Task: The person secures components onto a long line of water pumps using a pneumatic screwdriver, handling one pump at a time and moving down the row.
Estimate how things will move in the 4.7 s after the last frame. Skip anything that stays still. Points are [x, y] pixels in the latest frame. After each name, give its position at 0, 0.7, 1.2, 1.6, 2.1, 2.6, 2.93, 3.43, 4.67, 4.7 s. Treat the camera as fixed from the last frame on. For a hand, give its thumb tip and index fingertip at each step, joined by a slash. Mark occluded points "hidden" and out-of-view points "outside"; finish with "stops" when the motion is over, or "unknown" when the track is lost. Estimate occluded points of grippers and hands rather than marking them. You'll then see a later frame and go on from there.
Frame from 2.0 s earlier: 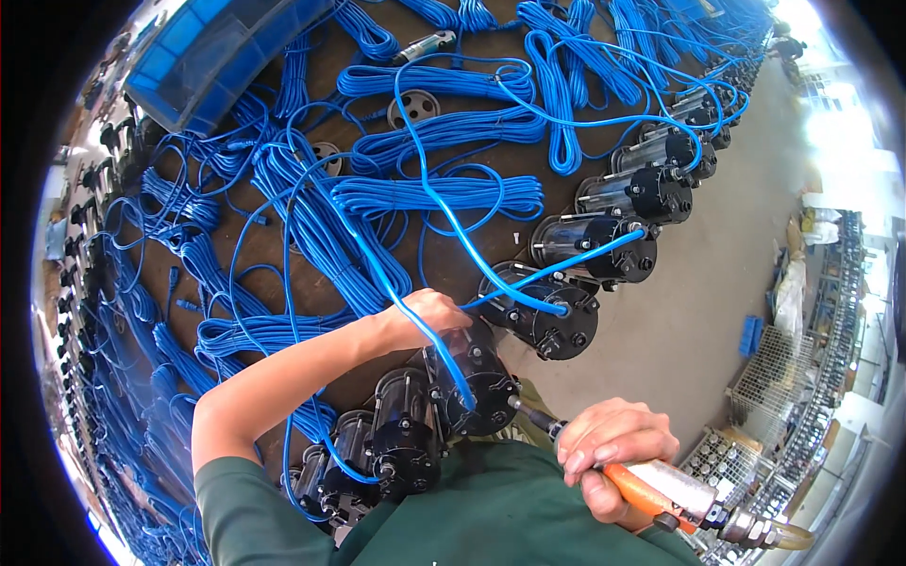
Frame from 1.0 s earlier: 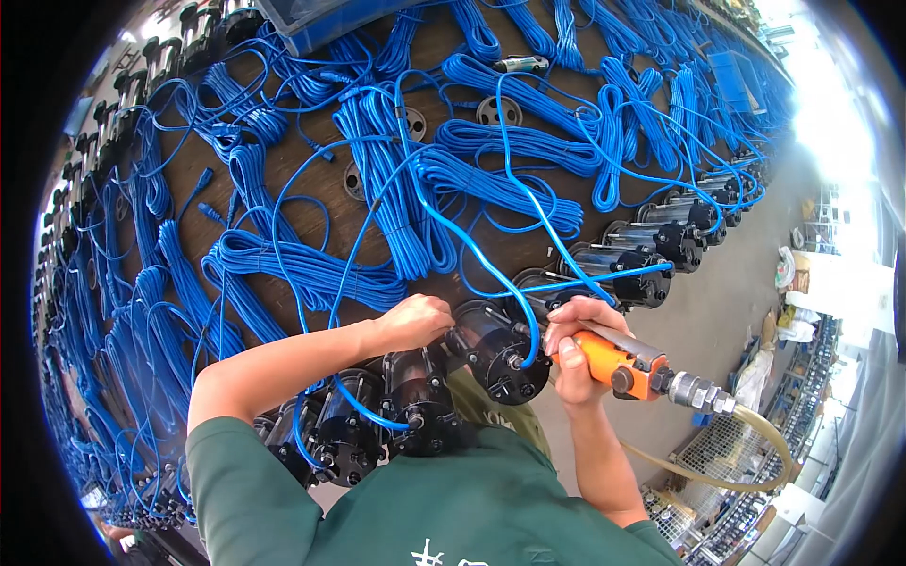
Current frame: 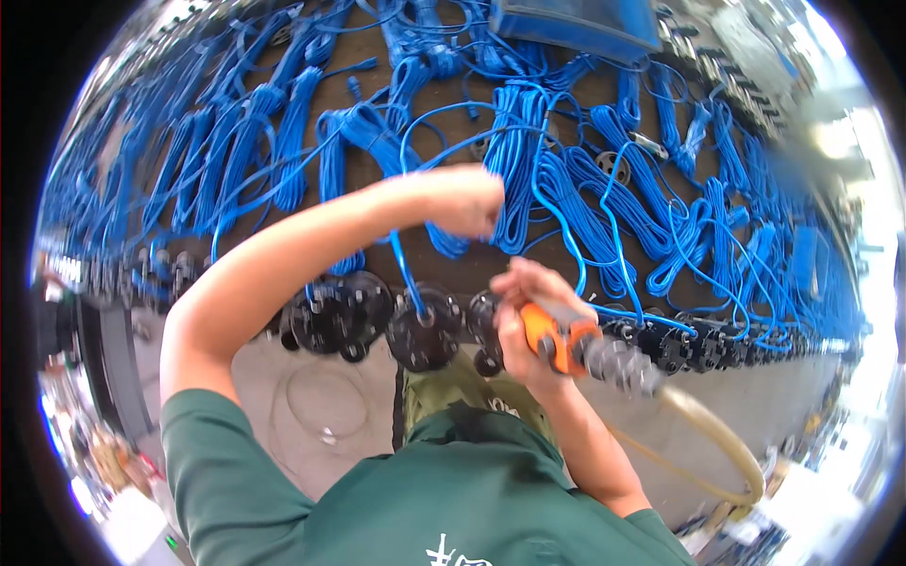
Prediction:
orange pneumatic screwdriver with air hose: [552, 337] [657, 417] [659, 408] [617, 399] [607, 355] [561, 290] [580, 364] [640, 376] [639, 332] [649, 341]
left hand: [484, 230]/[473, 227] [526, 334]/[532, 333] [522, 337]/[530, 337] [524, 351]/[527, 351] [534, 349]/[485, 292] [535, 346]/[489, 293] [533, 342]/[487, 293] [517, 340]/[462, 306] [533, 339]/[532, 328] [533, 338]/[532, 328]
right hand: [513, 308]/[518, 271] [621, 398]/[638, 352] [613, 386]/[629, 346] [572, 385]/[574, 366] [547, 340]/[548, 305] [508, 285]/[506, 261] [526, 357]/[519, 327] [584, 365]/[593, 342] [595, 335]/[602, 314] [603, 345]/[610, 325]

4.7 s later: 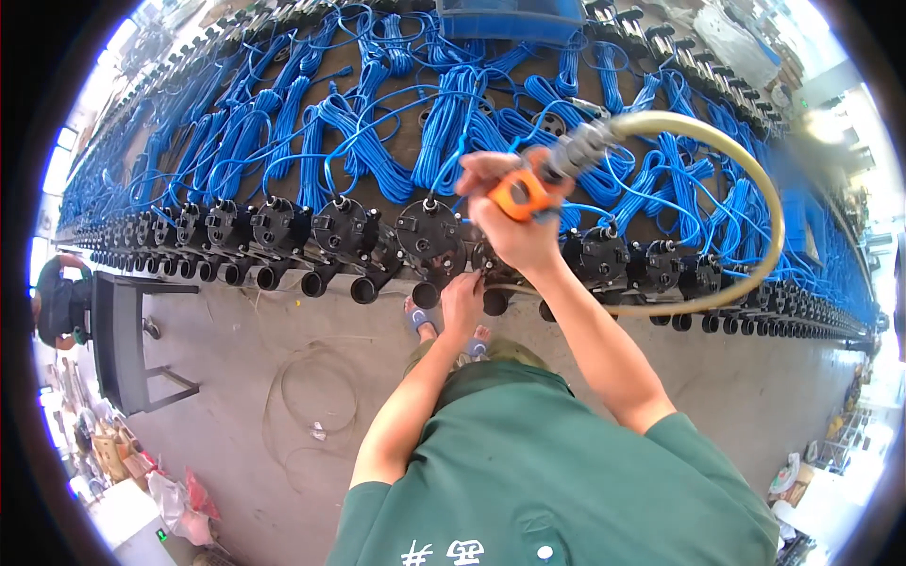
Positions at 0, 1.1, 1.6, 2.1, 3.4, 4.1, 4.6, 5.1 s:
orange pneumatic screwdriver with air hose: [524, 191] [667, 304] [650, 236] [607, 227] [589, 167] [527, 197] [715, 289] [666, 283]
left hand: [480, 282]/[479, 273] [485, 177]/[490, 175] [505, 248]/[514, 258] [509, 253]/[512, 256] [481, 253]/[487, 252] [484, 238]/[485, 236] [499, 282]/[496, 265] [529, 286]/[541, 290]
right hand: [474, 198]/[468, 168] [615, 277]/[625, 240] [605, 228]/[629, 207] [573, 211]/[589, 199] [548, 190]/[579, 154] [498, 188]/[495, 169] [684, 281]/[712, 234] [613, 272]/[620, 229]

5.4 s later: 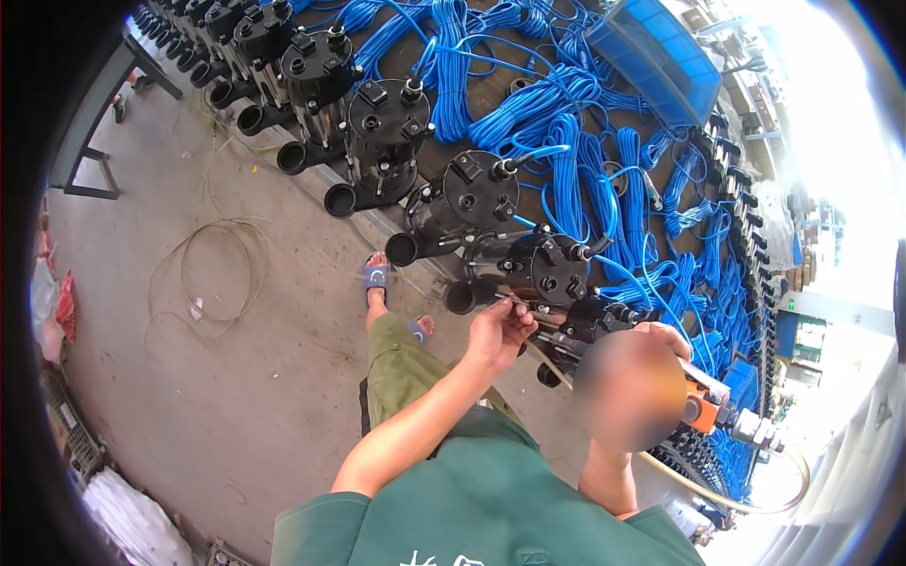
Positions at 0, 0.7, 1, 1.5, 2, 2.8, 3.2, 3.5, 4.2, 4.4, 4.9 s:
orange pneumatic screwdriver with air hose: [672, 393] [640, 344] [647, 335] [635, 228] [606, 284] [643, 251] [687, 373] [674, 377] [621, 333] [647, 396] [726, 427]
left hand: [505, 298]/[514, 302] [503, 305]/[508, 305] [519, 310]/[489, 245] [517, 312]/[513, 236] [515, 302]/[501, 236] [496, 291]/[476, 258] [507, 317]/[508, 300] [508, 312]/[510, 304] [513, 309]/[517, 295] [575, 281]/[571, 278] [551, 299]/[554, 308]
right hand: [629, 358]/[657, 322] [591, 315]/[606, 289] [597, 309]/[613, 274] [592, 201]/[609, 178] [551, 259]/[560, 231] [616, 246]/[629, 228] [656, 346]/[689, 318] [646, 355]/[672, 327] [601, 334]/[616, 310] [635, 386]/[667, 351] [699, 401]/[717, 395]

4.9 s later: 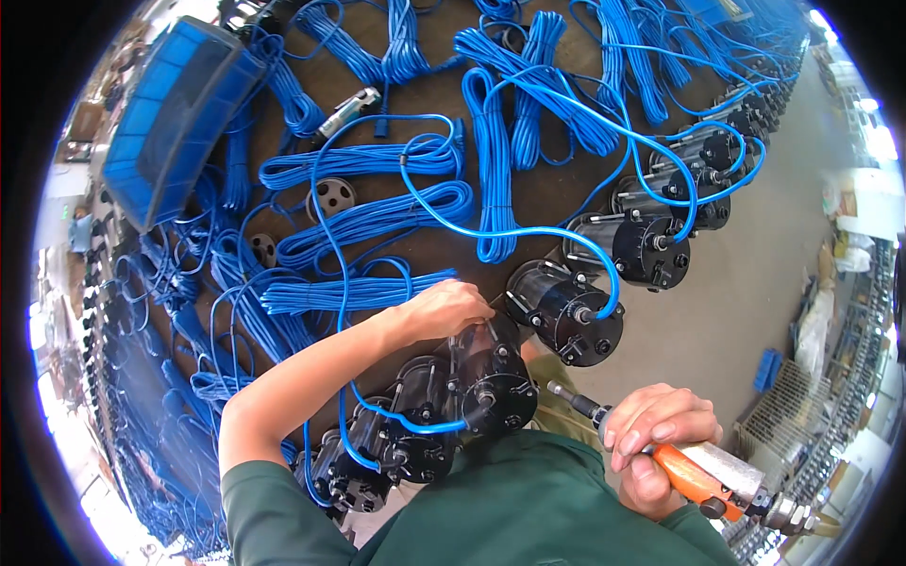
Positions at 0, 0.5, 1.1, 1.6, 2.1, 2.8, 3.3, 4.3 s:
orange pneumatic screwdriver with air hose: [699, 474] [592, 420] [585, 411] [506, 528] [489, 495] [709, 508] [632, 482] [606, 439]
left hand: [475, 324]/[489, 314] [479, 328]/[495, 319] [451, 350]/[458, 338] [457, 348]/[464, 336] [407, 317]/[400, 314] [530, 352]/[543, 346] [520, 329]/[525, 326] [524, 340]/[531, 333]
right hand: [630, 455]/[654, 431] [534, 385]/[536, 355] [529, 378]/[532, 343] [460, 475]/[444, 470] [455, 467]/[413, 457] [675, 491]/[663, 503] [603, 468]/[571, 463] [558, 437]/[539, 430]

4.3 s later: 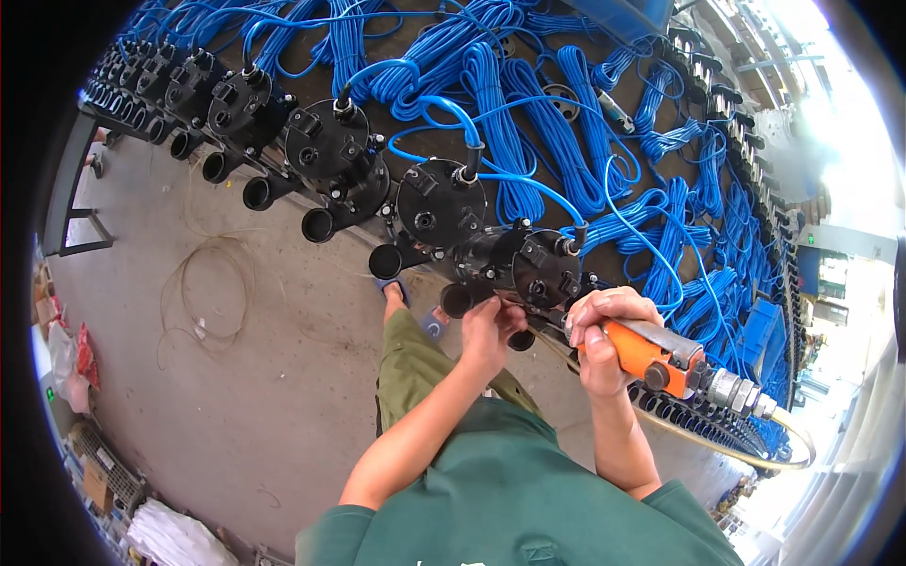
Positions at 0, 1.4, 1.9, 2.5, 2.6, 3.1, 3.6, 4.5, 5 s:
orange pneumatic screwdriver with air hose: [644, 354] [543, 282] [656, 241] [682, 362] [677, 360] [643, 347] [649, 383] [724, 396] [675, 339]
left hand: [497, 302]/[507, 305] [434, 267]/[449, 250] [503, 296]/[478, 269] [513, 308]/[513, 299] [511, 303]/[512, 294] [506, 304]/[508, 295] [561, 348]/[559, 335] [541, 291]/[547, 289] [542, 279]/[546, 286]
right hand: [589, 329]/[604, 301] [493, 277]/[492, 234] [624, 230]/[630, 216] [644, 345]/[669, 318] [640, 344]/[663, 317] [607, 338]/[619, 311] [628, 381]/[668, 352] [700, 361]/[718, 352] [674, 308]/[685, 295]

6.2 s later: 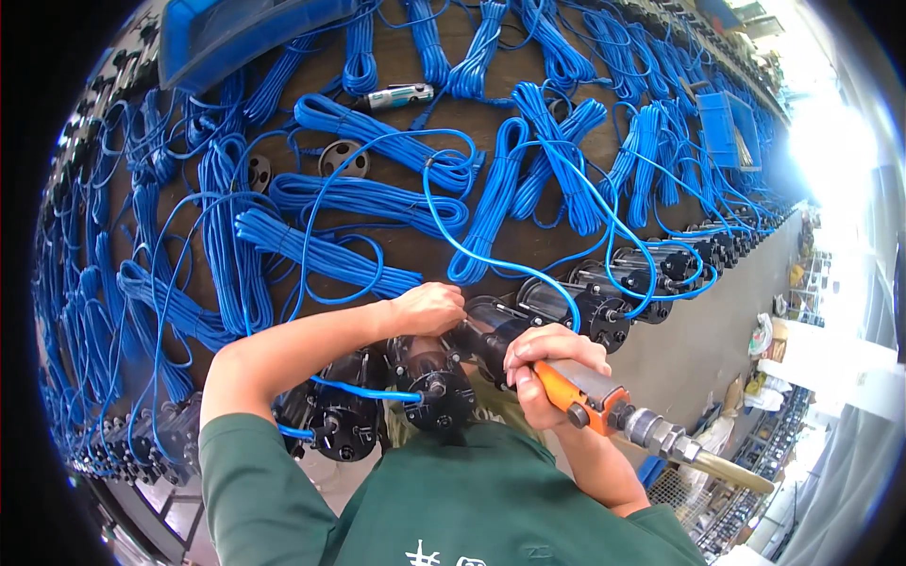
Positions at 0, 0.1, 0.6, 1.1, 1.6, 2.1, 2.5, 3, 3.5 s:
orange pneumatic screwdriver with air hose: [576, 392] [569, 388] [775, 472] [694, 410] [641, 385] [625, 377] [649, 408] [605, 406] [643, 351]
left hand: [452, 325]/[456, 322] [449, 322]/[452, 319] [566, 453]/[569, 449] [510, 329]/[517, 328] [508, 331]/[514, 330] [522, 342]/[463, 336] [527, 338]/[468, 306] [526, 338]/[468, 313] [507, 329]/[463, 319]
right hand: [523, 363]/[523, 350] [516, 361]/[513, 347] [769, 464]/[798, 448] [666, 406]/[675, 381] [602, 385]/[605, 369] [579, 384]/[574, 373] [591, 406]/[590, 383] [546, 413]/[532, 399] [599, 361]/[604, 351]

